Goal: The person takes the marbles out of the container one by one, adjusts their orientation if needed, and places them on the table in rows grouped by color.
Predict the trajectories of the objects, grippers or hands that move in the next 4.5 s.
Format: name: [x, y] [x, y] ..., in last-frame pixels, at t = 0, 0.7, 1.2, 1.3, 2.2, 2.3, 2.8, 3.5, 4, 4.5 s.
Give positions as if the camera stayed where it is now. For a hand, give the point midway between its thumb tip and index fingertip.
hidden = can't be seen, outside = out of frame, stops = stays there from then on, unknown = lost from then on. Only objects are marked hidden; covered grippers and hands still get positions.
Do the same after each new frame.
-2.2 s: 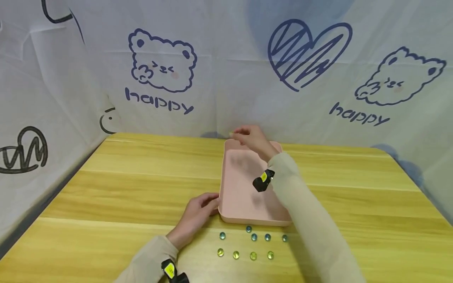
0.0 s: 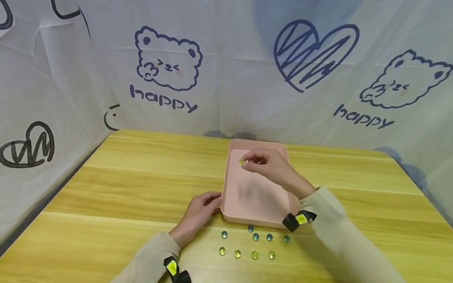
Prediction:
yellow-green glass marble: [242, 162] [255, 183] [267, 206] [268, 210] [290, 242] [290, 245] [286, 255] [289, 257] stops
right hand: [240, 162] [252, 182] [263, 204] [264, 207] [285, 238] [286, 241] [280, 248] [282, 253] stops

